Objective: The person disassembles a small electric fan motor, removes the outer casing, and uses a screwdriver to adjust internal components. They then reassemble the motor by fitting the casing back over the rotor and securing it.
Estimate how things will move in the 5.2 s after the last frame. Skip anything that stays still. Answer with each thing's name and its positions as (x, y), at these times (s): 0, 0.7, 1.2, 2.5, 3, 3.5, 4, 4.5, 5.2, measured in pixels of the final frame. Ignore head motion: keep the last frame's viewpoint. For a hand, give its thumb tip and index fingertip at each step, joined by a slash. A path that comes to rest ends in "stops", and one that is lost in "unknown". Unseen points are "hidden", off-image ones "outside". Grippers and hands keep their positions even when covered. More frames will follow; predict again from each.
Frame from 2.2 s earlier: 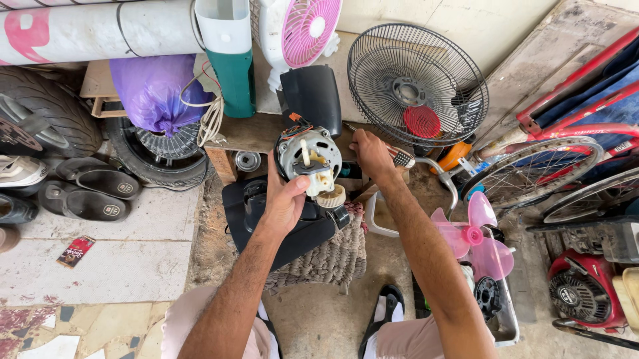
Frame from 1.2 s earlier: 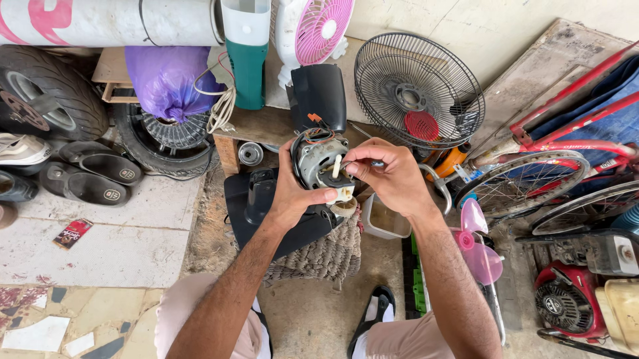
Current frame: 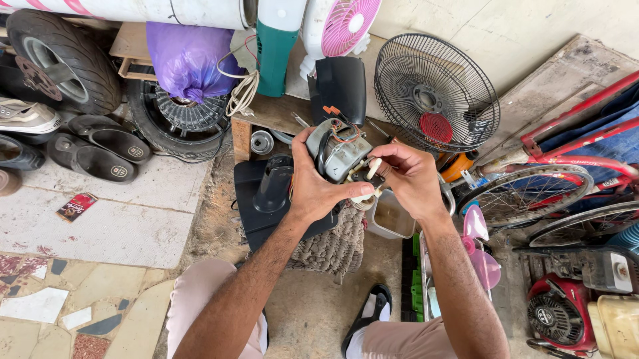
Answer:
silver fan motor with white gearbox: (341, 154) (345, 154) (346, 154) (347, 151) (339, 144) (338, 142) (342, 142) (353, 146) (359, 151)
screwdriver with stars-and-stripes handle: (381, 132) (381, 132) (381, 132) (381, 132) (381, 132) (405, 135) (405, 138) (488, 162) (605, 340)
left hand: (370, 189)/(318, 128) (374, 200)/(322, 127) (379, 199)/(320, 125) (378, 194)/(324, 124) (372, 175)/(313, 122) (367, 168)/(313, 122) (370, 169)/(319, 120) (373, 179)/(332, 121) (370, 176)/(341, 124)
right hand: (373, 165)/(371, 155) (376, 165)/(377, 158) (376, 167)/(376, 160) (381, 158)/(373, 158) (394, 147)/(399, 141) (390, 157)/(394, 142) (388, 156)/(395, 148) (428, 168)/(436, 154) (442, 224)/(455, 207)

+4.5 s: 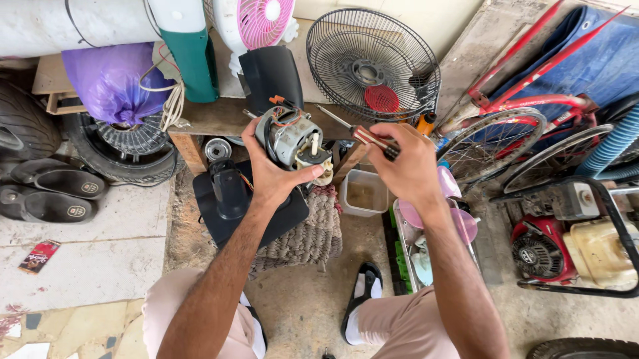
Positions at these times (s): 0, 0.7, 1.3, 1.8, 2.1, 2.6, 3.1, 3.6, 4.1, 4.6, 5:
screwdriver with stars-and-stripes handle: (363, 136) (377, 202) (357, 205) (353, 201) (353, 201) (351, 199) (353, 187) (348, 184) (349, 190) (359, 183) (346, 192)
left hand: (319, 168)/(267, 117) (318, 166)/(280, 118) (316, 165)/(279, 120) (315, 161)/(275, 120) (314, 161)/(274, 121) (314, 157)/(273, 120) (310, 152)/(270, 121) (310, 153)/(268, 122) (310, 152)/(270, 121) (313, 160)/(270, 121) (308, 156)/(265, 117)
right hand: (370, 146)/(375, 130) (385, 200)/(393, 181) (369, 202)/(371, 183) (363, 194)/(376, 173) (369, 201)/(379, 179) (375, 204)/(384, 177) (365, 174)/(389, 157) (364, 187)/(383, 160) (359, 195)/(379, 167) (376, 173)/(384, 176) (373, 199)/(379, 176)

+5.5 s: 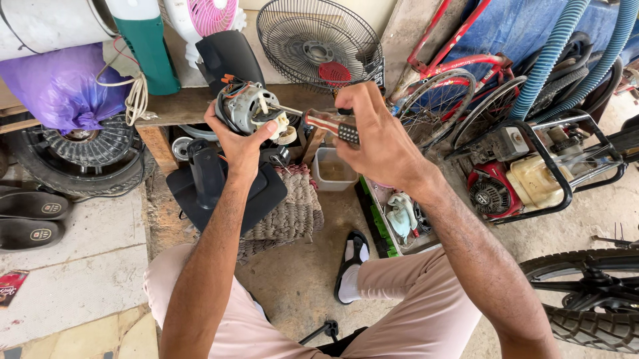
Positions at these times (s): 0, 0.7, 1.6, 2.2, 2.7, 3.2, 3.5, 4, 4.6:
silver fan motor with white gearbox: (251, 110) (249, 110) (251, 109) (254, 111) (258, 112) (262, 113) stops
screwdriver with stars-and-stripes handle: (315, 118) (311, 112) (314, 107) (315, 112) (320, 108) (328, 119) (329, 115) stops
left hand: (271, 122)/(223, 98) (268, 127)/(226, 97) (268, 128)/(230, 97) (270, 129)/(231, 98) (276, 129)/(234, 99) (282, 132)/(239, 98) stops
right hand: (334, 138)/(341, 105) (324, 121)/(338, 92) (325, 101)/(346, 82) (327, 126)/(346, 103) (331, 105)/(352, 98) (336, 137)/(346, 115) (337, 124)/(352, 111) (339, 120)/(354, 112) (344, 118)/(356, 114)

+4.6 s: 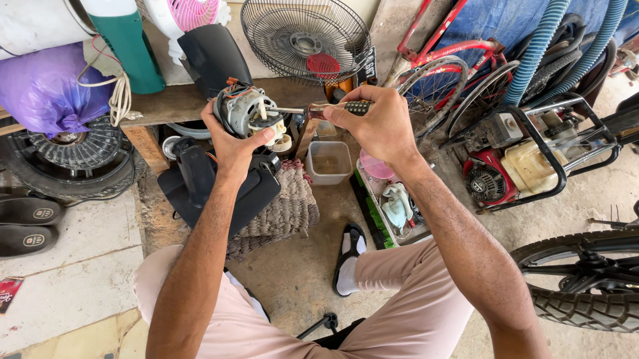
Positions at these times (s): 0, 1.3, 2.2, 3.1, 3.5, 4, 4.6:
silver fan motor with white gearbox: (249, 113) (218, 104) (222, 104) (243, 106) (270, 110) (262, 114) (252, 130)
screwdriver with stars-and-stripes handle: (316, 112) (284, 93) (267, 90) (262, 81) stops
black fan base with red buttons: (210, 192) (210, 192) (210, 192) (210, 192) (210, 192) (244, 192) (246, 192)
left hand: (270, 131)/(225, 97) (211, 103)/(194, 102) (219, 105)/(202, 104) (225, 110)/(208, 101) (256, 119)/(231, 100) (230, 114)/(194, 117) (203, 117)/(210, 112)
right hand: (329, 113)/(343, 109) (289, 99)/(293, 97) (267, 108)/(277, 90) (248, 131)/(259, 87) (284, 136)/(286, 87) (284, 135)/(276, 87) (273, 163)/(265, 97)

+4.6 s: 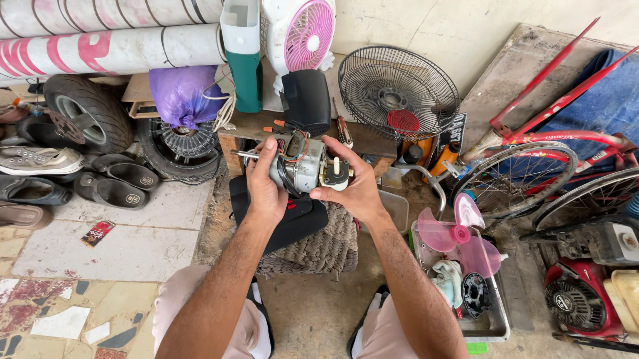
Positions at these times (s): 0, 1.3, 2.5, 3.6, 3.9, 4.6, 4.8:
silver fan motor with white gearbox: (305, 164) (309, 151) (300, 150) (292, 144) (290, 146) (298, 151) (302, 150)
black fan base with red buttons: (283, 214) (253, 209) stops
left hand: (269, 143)/(278, 141) (278, 133)/(266, 145) (265, 131)/(269, 131) (253, 124)/(264, 123) (251, 125)/(266, 125) (262, 128)/(265, 128) (267, 126)/(258, 137)
right hand: (312, 197)/(326, 140) (342, 160)/(345, 137) (332, 162)/(332, 144) (339, 159)/(330, 145) (335, 163)/(328, 148) (338, 165)/(328, 153) (339, 168)/(328, 155)

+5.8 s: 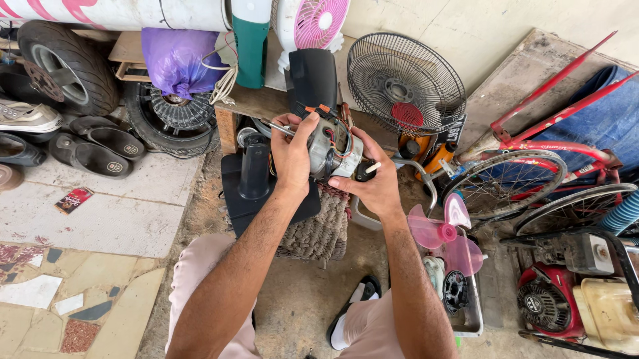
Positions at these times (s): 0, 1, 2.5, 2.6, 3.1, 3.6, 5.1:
silver fan motor with white gearbox: (334, 151) (343, 159) (350, 150) (350, 148) (361, 146) (368, 147) (358, 152)
black fan base with red buttons: (260, 193) (279, 199) (284, 205) stops
left hand: (312, 118)/(298, 121) (247, 94)/(318, 94) (291, 148)/(292, 150) (293, 151)/(294, 156) (322, 143)/(326, 145) (331, 156)/(336, 153) (329, 129)/(331, 123)
right hand: (328, 184)/(352, 129) (343, 187)/(363, 137) (352, 167)/(373, 130) (352, 166)/(374, 129) (359, 160)/(380, 128) (365, 156)/(383, 128) (378, 169)/(387, 135)

